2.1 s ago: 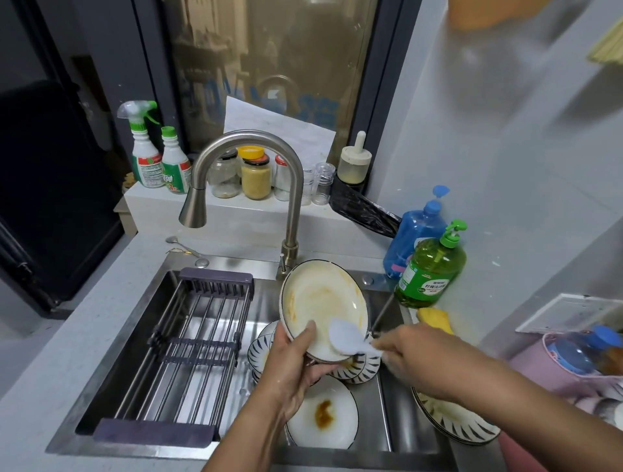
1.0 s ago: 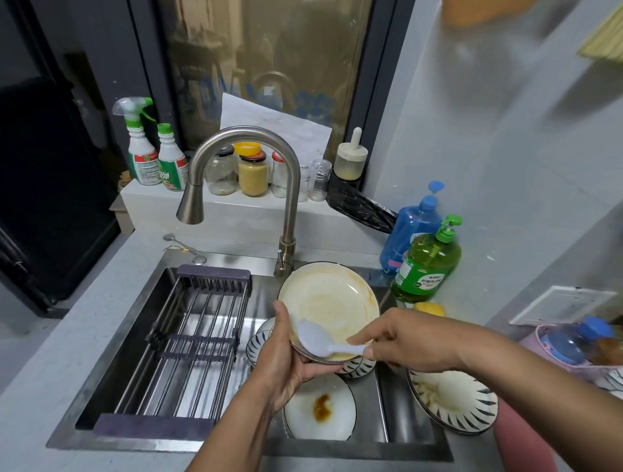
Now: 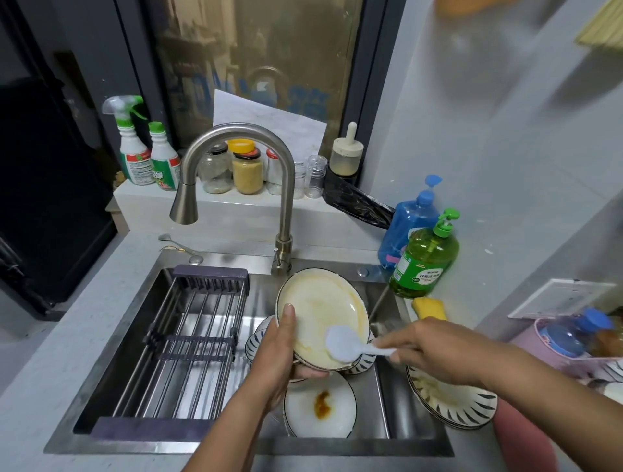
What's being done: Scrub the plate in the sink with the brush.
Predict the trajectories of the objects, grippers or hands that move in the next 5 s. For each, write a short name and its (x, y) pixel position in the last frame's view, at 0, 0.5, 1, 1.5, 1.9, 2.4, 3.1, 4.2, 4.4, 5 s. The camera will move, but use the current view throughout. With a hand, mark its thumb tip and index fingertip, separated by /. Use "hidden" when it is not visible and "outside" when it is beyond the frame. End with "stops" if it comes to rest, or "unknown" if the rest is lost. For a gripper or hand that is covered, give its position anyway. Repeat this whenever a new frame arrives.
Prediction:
white dish brush: (366, 348) (386, 341) (403, 326) (426, 298) (487, 300) (487, 309) (453, 308) (345, 307) stops
cream plate with dark rim: (322, 319) (334, 326) (359, 334) (398, 347) (432, 370) (450, 377) (456, 378) stops
left hand: (294, 303)/(307, 310) (307, 304)/(318, 309) (325, 309)/(343, 319) (366, 312)/(383, 329) (405, 332)/(404, 346) (425, 340)/(418, 345) (390, 321)/(393, 346) (275, 348)/(273, 347) (272, 345)/(262, 342) (287, 341)/(286, 337)
right hand: (390, 351)/(368, 339) (409, 349)/(393, 342) (421, 333)/(403, 323) (439, 305)/(428, 293) (502, 308)/(489, 292) (500, 317)/(488, 302) (468, 318)/(457, 302) (354, 313)/(347, 304) (349, 314)/(342, 305) (353, 318)/(345, 308)

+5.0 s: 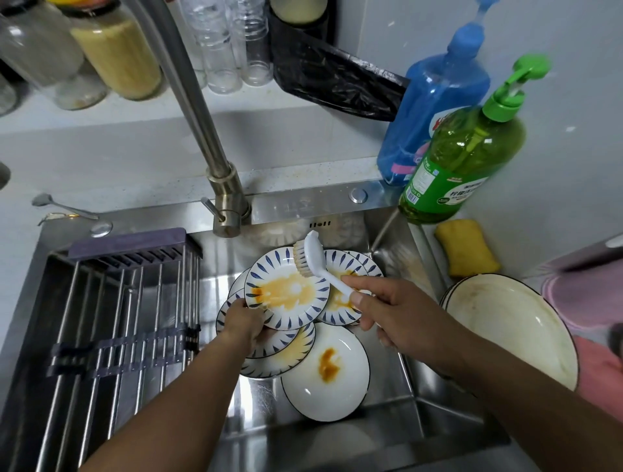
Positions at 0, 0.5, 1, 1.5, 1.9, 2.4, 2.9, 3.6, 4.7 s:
white dish brush: (336, 282) (342, 292) (376, 289) (346, 391) (422, 331) (407, 354) (360, 309) (421, 336) (370, 369)
blue petal-patterned plate: (287, 288) (292, 293) (319, 297) (346, 315) (327, 303) (326, 306) (365, 320) (373, 343) (384, 359)
left hand: (269, 306)/(267, 301) (271, 312)/(264, 306) (302, 353)/(305, 320) (332, 411)/(331, 338) (322, 399)/(309, 329) (330, 408)/(312, 328) (360, 422)/(346, 332) (347, 424)/(347, 370) (324, 382)/(351, 359)
right hand: (353, 293)/(338, 275) (360, 302)/(345, 285) (407, 304)/(383, 290) (391, 397)/(351, 362) (467, 344)/(448, 337) (447, 372)/(416, 358) (399, 324)/(366, 311) (466, 354)/(420, 323) (428, 390)/(385, 353)

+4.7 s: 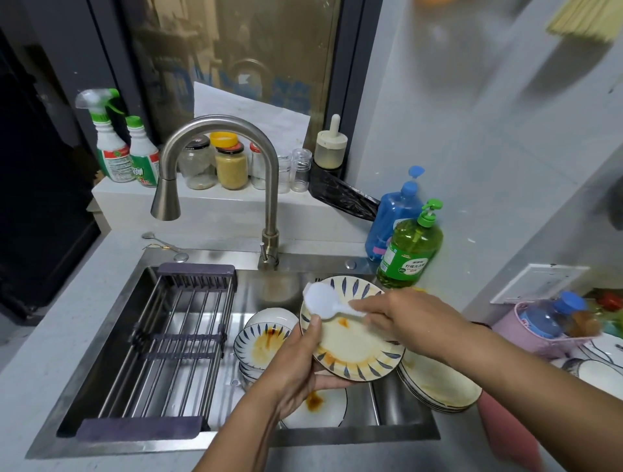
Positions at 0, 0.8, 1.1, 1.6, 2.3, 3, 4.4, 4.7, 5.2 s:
white dish brush: (344, 308) (380, 299) (338, 326) (357, 318) (383, 328) (446, 258) (462, 300) (435, 292) (371, 288)
blue petal-patterned plate: (352, 329) (338, 312) (347, 319) (345, 324) (330, 309) (397, 335) (438, 360) (438, 375) (438, 375)
left hand: (322, 316)/(335, 321) (306, 302)/(317, 303) (321, 313)/(335, 316) (308, 306)/(324, 309) (299, 295)/(311, 295) (364, 299)/(370, 311) (408, 346)/(416, 324) (383, 319)/(368, 313) (275, 341)/(277, 350)
right hand: (367, 316)/(351, 304) (407, 309)/(389, 305) (355, 333)/(341, 321) (376, 321)/(358, 311) (404, 334)/(396, 335) (460, 265)/(448, 256) (476, 306)/(462, 292) (446, 298)/(437, 286) (383, 294)/(372, 285)

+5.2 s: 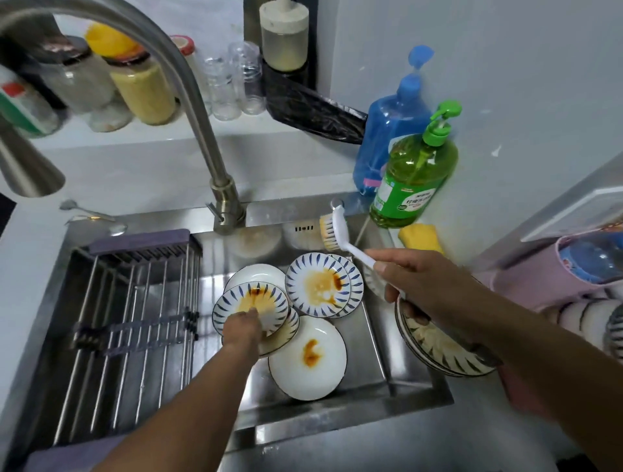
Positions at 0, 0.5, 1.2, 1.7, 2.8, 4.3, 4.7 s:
white dish brush: (361, 256) (342, 244) (345, 242) (348, 244) (308, 307) (334, 273) (346, 369)
blue petal-patterned plate: (318, 285) (318, 285) (320, 281) (319, 272) (265, 281) (335, 314) (311, 320)
left hand: (256, 311)/(260, 318) (283, 290)/(278, 288) (290, 279)/(286, 286) (289, 278)/(286, 282) (201, 258)/(232, 249) (265, 276)/(296, 275) (235, 278)/(269, 277)
right hand: (377, 262)/(362, 253) (355, 247)/(342, 236) (358, 247)/(347, 235) (362, 251)/(350, 241) (331, 307)/(309, 293) (355, 285)/(334, 269) (376, 367)/(348, 355)

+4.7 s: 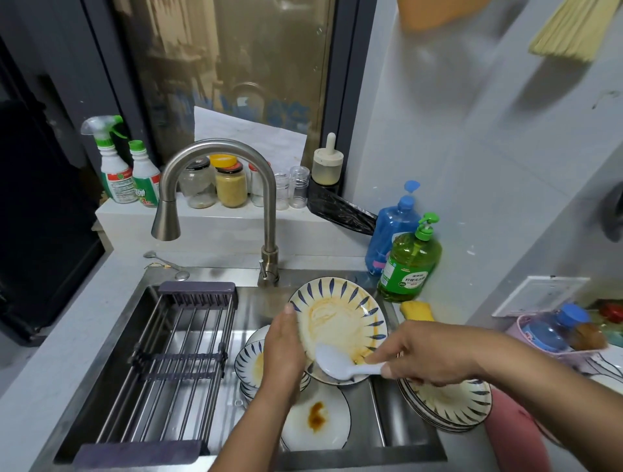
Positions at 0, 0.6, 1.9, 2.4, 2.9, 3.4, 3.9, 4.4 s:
white dish brush: (357, 369) (383, 312) (350, 346) (329, 348) (366, 309) (393, 355) (453, 299) (485, 308)
blue petal-patterned plate: (337, 328) (342, 343) (333, 328) (336, 328) (362, 358) (364, 326) (429, 361) (447, 372)
left hand: (289, 299)/(305, 309) (296, 302)/(317, 315) (277, 297)/(297, 303) (275, 298)/(308, 314) (313, 300)/(333, 317) (319, 294)/(337, 312) (394, 322)/(395, 333) (417, 333)/(413, 341)
right hand: (378, 366)/(359, 360) (404, 316)/(382, 315) (370, 355)/(348, 339) (346, 351)/(332, 341) (390, 304)/(361, 295) (410, 356)/(393, 347) (469, 307)/(453, 295) (505, 318)/(488, 303)

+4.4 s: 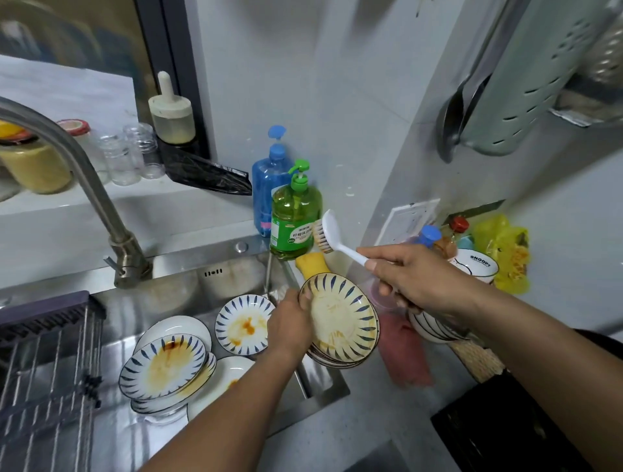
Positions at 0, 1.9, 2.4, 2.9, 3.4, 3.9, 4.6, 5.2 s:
white dish brush: (352, 253) (196, 322) (197, 335) (190, 333) (193, 334) (198, 329) (199, 309) (237, 285)
blue petal-patterned plate: (163, 367) (174, 370) (174, 370) (175, 370) (180, 371) (183, 354) (228, 320) (215, 288)
left hand: (306, 289)/(305, 297) (144, 394)/(137, 399) unknown
right hand: (369, 259)/(355, 248) (205, 325)/(199, 319) (200, 342)/(196, 347) (194, 339)/(189, 341) (198, 340)/(191, 344) (204, 338)/(197, 343) (210, 309)/(201, 304) (253, 290)/(244, 296)

